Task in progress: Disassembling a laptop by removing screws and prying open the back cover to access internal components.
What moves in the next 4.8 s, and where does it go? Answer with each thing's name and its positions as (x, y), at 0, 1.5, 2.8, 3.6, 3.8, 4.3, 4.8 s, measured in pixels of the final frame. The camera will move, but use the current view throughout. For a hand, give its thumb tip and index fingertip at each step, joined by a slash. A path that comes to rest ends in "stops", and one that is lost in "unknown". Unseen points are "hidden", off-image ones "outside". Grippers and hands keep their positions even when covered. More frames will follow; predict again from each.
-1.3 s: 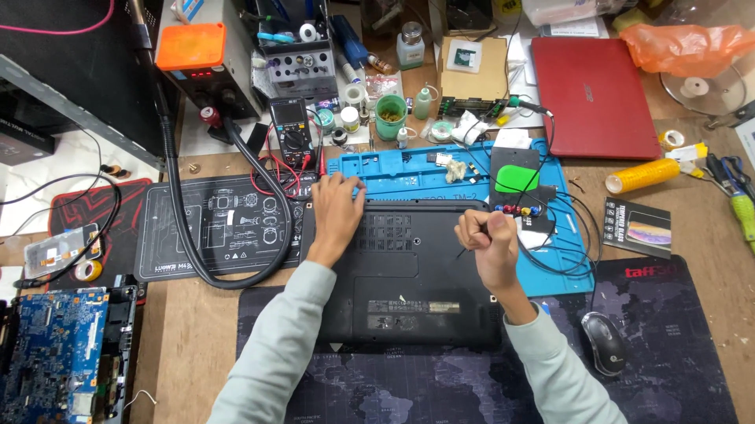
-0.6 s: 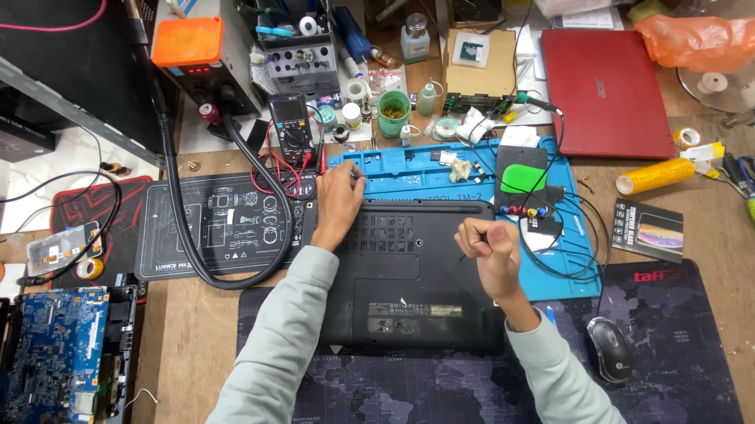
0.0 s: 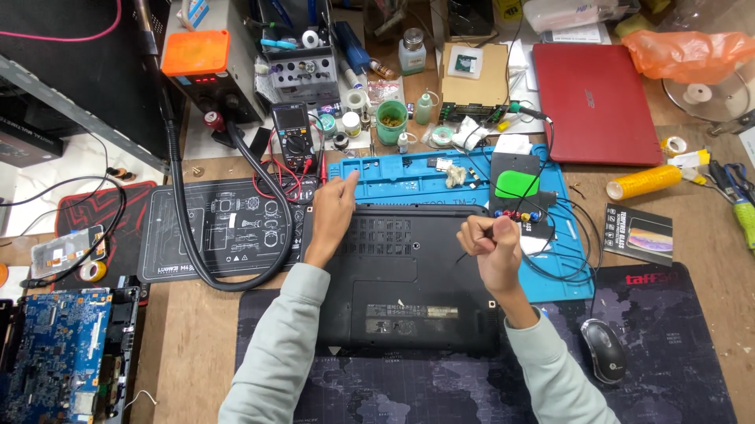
small black screwdriver: (471, 249) (363, 239) (275, 252) (274, 252) (271, 241) (273, 250) (275, 244)
left hand: (355, 173)/(352, 212) (302, 268)/(305, 248) (310, 264)/(309, 261) stops
right hand: (503, 210)/(492, 250) (363, 239)/(388, 215) (271, 247)/(272, 238) (273, 241)/(267, 237) (270, 243)/(270, 230) (268, 242)/(272, 238) (274, 237)/(270, 234)

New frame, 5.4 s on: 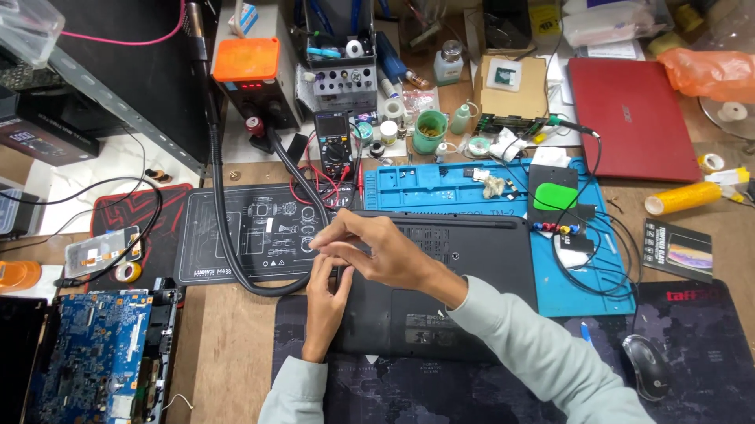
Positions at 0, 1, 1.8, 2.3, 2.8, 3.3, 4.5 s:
left hand: (351, 268)/(350, 268) (349, 272)/(347, 251) (349, 267)/(347, 246) (349, 267)/(351, 258) (349, 269)/(348, 249) (350, 265)/(352, 253) (351, 267)/(354, 256)

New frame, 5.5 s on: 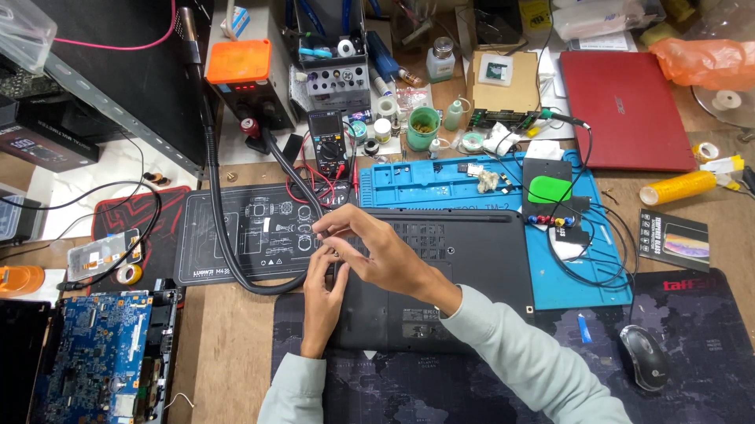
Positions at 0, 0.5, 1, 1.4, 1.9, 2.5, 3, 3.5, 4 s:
small black screwdriver: (328, 239) (383, 224) (444, 222) (444, 220) (445, 218) (447, 219) (447, 221) (442, 224) (413, 242)
left hand: (346, 265)/(345, 264) (348, 265)/(350, 259) (374, 249)/(376, 248) (399, 198)/(398, 198) (399, 190)/(398, 189) (399, 193)/(399, 191) (397, 246)/(406, 225) (394, 272)/(401, 249) (367, 266)/(387, 254)
right hand: (329, 239)/(315, 224) (386, 225)/(376, 208) (449, 218)/(452, 196) (448, 218)/(450, 198) (447, 217)/(447, 197) (449, 218)/(450, 199) (450, 223)/(452, 201) (445, 223)/(452, 203) (418, 240)/(427, 222)

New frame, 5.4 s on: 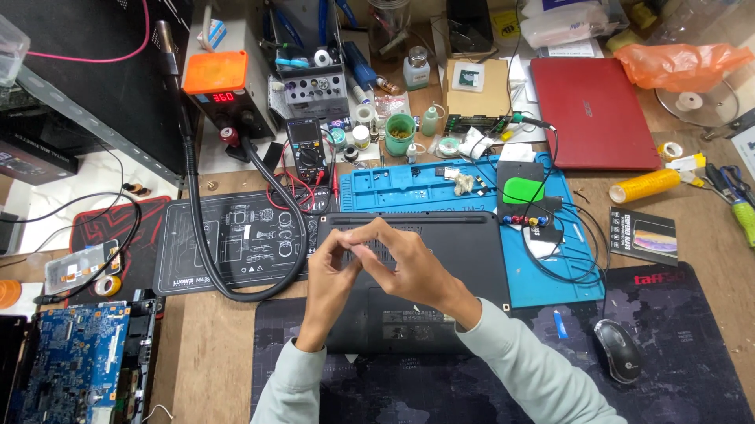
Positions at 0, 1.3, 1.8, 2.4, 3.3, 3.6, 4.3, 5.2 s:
small black screwdriver: (353, 246) (368, 250) (367, 250) (370, 244) (370, 248) (369, 247) (371, 244) (372, 241)
left hand: (372, 251)/(360, 253) (381, 257)/(386, 249) (377, 259)/(375, 254) (382, 254)/(384, 252) (382, 257)/(379, 252) (376, 253)/(370, 255) (382, 252)/(383, 253) (383, 272)/(375, 254)
right hand: (354, 252)/(348, 243) (365, 251)/(367, 243) (363, 254)/(363, 246) (371, 248)/(364, 237) (371, 249)/(364, 240) (366, 255)/(363, 239) (375, 246)/(366, 233) (369, 251)/(365, 231)

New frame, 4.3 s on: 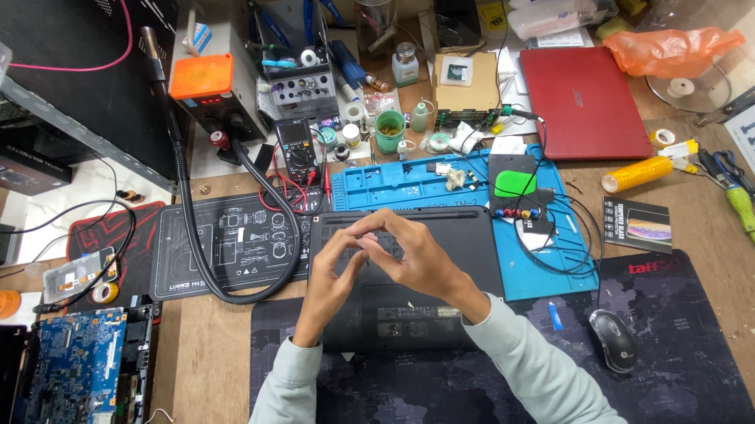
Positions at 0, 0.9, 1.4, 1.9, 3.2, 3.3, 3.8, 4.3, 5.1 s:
small black screwdriver: (360, 241) (360, 239) (366, 239) (414, 216) stops
left hand: (372, 249)/(373, 251) (376, 270)/(367, 252) (373, 264)/(369, 262) (376, 239)/(369, 248) (374, 193)/(377, 192) (374, 194)/(378, 191) (355, 194)/(373, 188) (358, 198)/(357, 197) (359, 210)/(358, 210)
right hand: (364, 244)/(354, 231) (358, 249)/(353, 229) (371, 238)/(365, 220) (414, 214)/(414, 192) (422, 212)/(422, 189) (422, 212)/(423, 188) (422, 214)/(423, 191) (416, 221)/(417, 197) (415, 219)/(419, 197)

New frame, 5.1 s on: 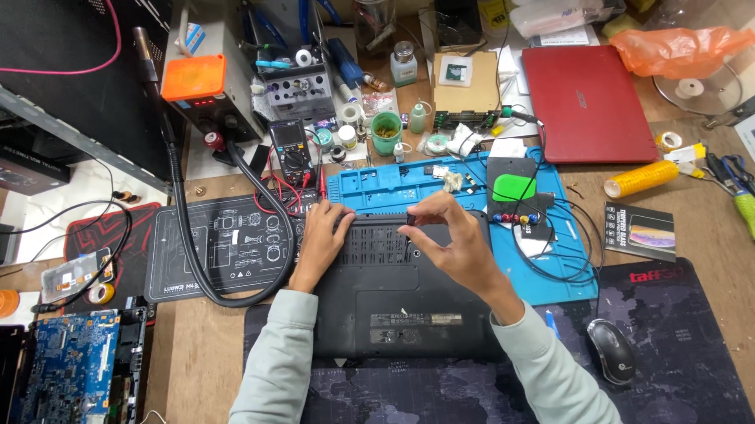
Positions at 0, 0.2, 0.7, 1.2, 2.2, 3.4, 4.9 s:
small black screwdriver: (409, 230) (410, 230) (409, 230) (408, 230) (295, 132) hidden hidden
left hand: (353, 217)/(353, 216) (354, 217)/(353, 216) (353, 216)/(352, 216) (352, 217)/(351, 217) (259, 150)/(268, 147) (216, 150)/(228, 147) (325, 177)/(335, 175)
right hand: (406, 231)/(410, 209) (407, 230)/(412, 210) (407, 232)/(413, 212) (407, 232)/(412, 213) (300, 138)/(294, 124) (270, 109)/(263, 84) (396, 167)/(397, 168)

